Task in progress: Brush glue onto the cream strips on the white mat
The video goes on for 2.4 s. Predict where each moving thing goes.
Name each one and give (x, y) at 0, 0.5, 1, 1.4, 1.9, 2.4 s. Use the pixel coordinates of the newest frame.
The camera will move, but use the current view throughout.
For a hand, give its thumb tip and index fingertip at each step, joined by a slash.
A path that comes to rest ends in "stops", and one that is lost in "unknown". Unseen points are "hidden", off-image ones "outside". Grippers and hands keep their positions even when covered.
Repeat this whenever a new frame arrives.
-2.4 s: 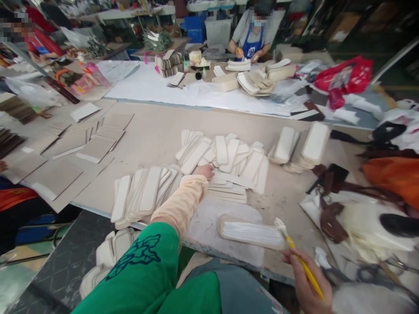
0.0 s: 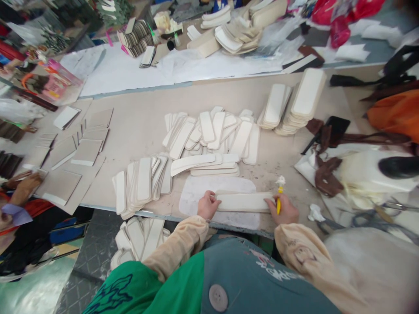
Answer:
yellow-handled glue brush: (280, 198) (282, 196) (265, 207) (286, 199) (288, 200) (287, 209)
wider rounded cream backing strip: (244, 195) (246, 199) (243, 200) (248, 201) (247, 204) (245, 215)
left hand: (219, 201)/(215, 196) (219, 200)/(215, 196) (219, 200)/(216, 196) (218, 200)/(217, 195) (218, 201)/(214, 193) (231, 212)/(238, 216)
right hand: (270, 198)/(274, 198) (270, 199)/(275, 198) (262, 211)/(259, 211) (276, 201)/(279, 200) (273, 202)/(280, 198) (269, 214)/(282, 206)

